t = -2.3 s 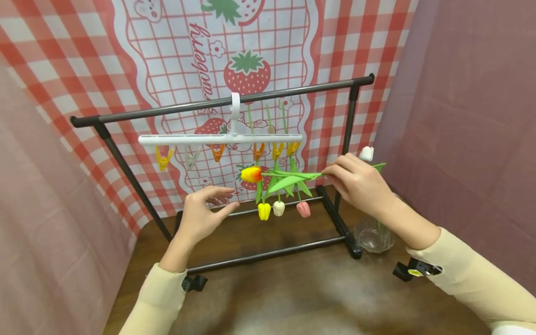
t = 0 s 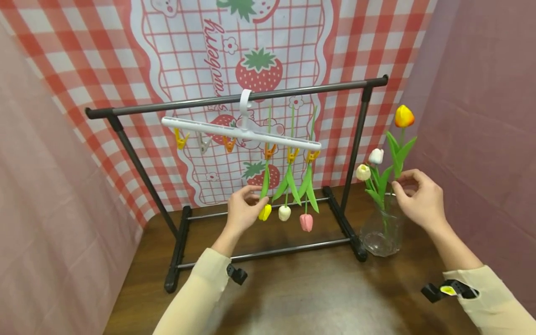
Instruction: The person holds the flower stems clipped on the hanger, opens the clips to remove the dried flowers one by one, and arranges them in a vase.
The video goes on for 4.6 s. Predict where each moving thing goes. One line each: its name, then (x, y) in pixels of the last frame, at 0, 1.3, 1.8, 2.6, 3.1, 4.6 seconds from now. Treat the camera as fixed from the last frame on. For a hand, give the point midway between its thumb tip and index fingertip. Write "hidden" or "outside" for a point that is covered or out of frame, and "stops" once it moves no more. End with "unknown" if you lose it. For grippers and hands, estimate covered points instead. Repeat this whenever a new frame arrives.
orange-yellow tulip: (399, 156) (370, 180) stops
yellow tulip: (266, 180) (267, 181) (268, 182) (270, 184) (268, 189) (254, 211)
left hand: (272, 193) (272, 194) (274, 195) (277, 196) (277, 197) (257, 228)
right hand: (400, 181) (399, 158) (348, 152) (286, 165) (276, 158) (278, 150)

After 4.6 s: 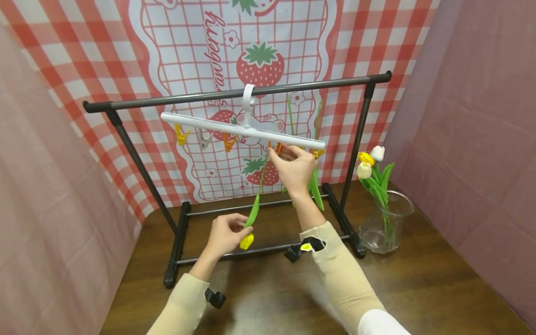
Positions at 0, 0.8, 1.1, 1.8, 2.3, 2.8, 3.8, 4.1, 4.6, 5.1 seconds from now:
yellow tulip: (255, 208) (232, 235) (245, 226) (264, 214) (289, 187) (351, 130) (407, 114) (414, 129) (406, 155) (396, 175)
left hand: (257, 225) (225, 246) (233, 232) (250, 217) (257, 198) (273, 192) (287, 188) (291, 186) stops
right hand: (279, 146) (266, 202) (266, 218) (285, 206) (314, 184) (369, 141) (407, 133) (410, 146) (407, 166) (405, 178)

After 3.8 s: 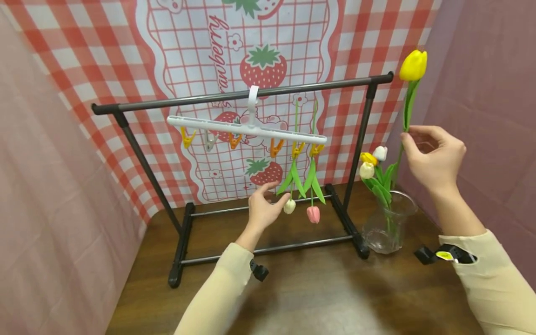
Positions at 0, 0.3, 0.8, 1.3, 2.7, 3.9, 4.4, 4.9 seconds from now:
yellow tulip: (409, 114) (417, 129) (409, 155) (399, 175) (392, 177) stops
cream tulip: (293, 177) (293, 177) (296, 173) (297, 171) (301, 173) (297, 188) (277, 217) (271, 240)
left hand: (290, 188) (294, 186) (296, 189) (298, 187) (308, 186) (301, 206) (277, 236) (259, 259)
right hand: (410, 132) (413, 145) (410, 166) (408, 178) (313, 157) (300, 147) (302, 156) (286, 219)

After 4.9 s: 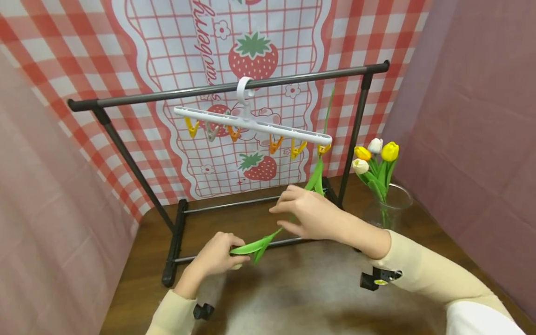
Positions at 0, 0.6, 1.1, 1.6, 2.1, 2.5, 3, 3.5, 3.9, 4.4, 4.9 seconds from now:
cream tulip: (261, 244) (271, 231) (276, 222) (289, 200) (353, 142) (385, 126) (400, 127) (400, 137) (398, 149) (396, 168) (381, 189)
pink tulip: (317, 178) (317, 178) (317, 178) (317, 178) (317, 178) (317, 178) (317, 178) (317, 178) (304, 165) (305, 165) (307, 162)
left hand: (253, 257) (257, 239) (262, 226) (257, 194) (265, 195) (281, 192) (290, 182) (311, 181) (321, 182) (323, 184) (320, 177)
right hand: (280, 216) (286, 227) (293, 219) (310, 201) (364, 150) (391, 134) (401, 134) (400, 147) (399, 156) (398, 171) (405, 156)

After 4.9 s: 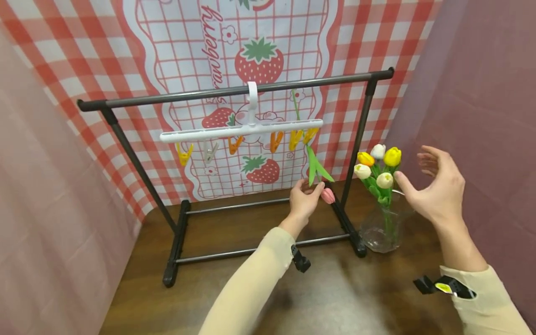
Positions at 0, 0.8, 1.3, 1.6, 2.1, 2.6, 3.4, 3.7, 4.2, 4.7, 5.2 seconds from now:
pink tulip: (315, 167) (317, 174) (320, 181) (319, 183) (310, 196) (292, 218) (277, 219) (275, 219) (273, 214) (293, 196) (380, 145)
left hand: (323, 181) (326, 190) (324, 200) (324, 202) (312, 216) (282, 236) (263, 223) (271, 217) (268, 216) (285, 194) (343, 206)
right hand: (408, 162) (341, 147) (326, 143) (322, 143) (323, 147) (320, 149) (296, 199) (289, 213) (291, 216) (318, 195) (388, 148)

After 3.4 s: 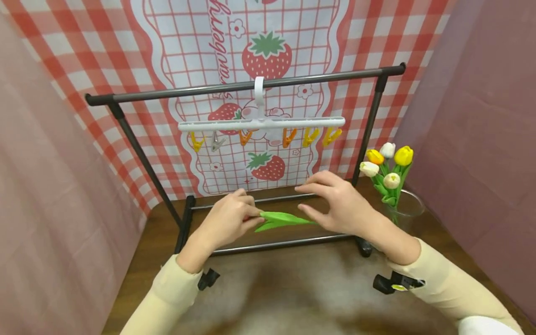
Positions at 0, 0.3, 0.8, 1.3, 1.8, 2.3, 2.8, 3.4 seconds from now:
pink tulip: (286, 220) (286, 217) (286, 211) (309, 191) (397, 141) (407, 159) (441, 156) (452, 154)
left hand: (269, 221) (277, 215) (274, 214) (291, 192) (350, 205) (375, 211) (385, 216) (389, 216)
right hand: (303, 198) (295, 212) (297, 214) (325, 194) (399, 147) (412, 164) (439, 159) (459, 153)

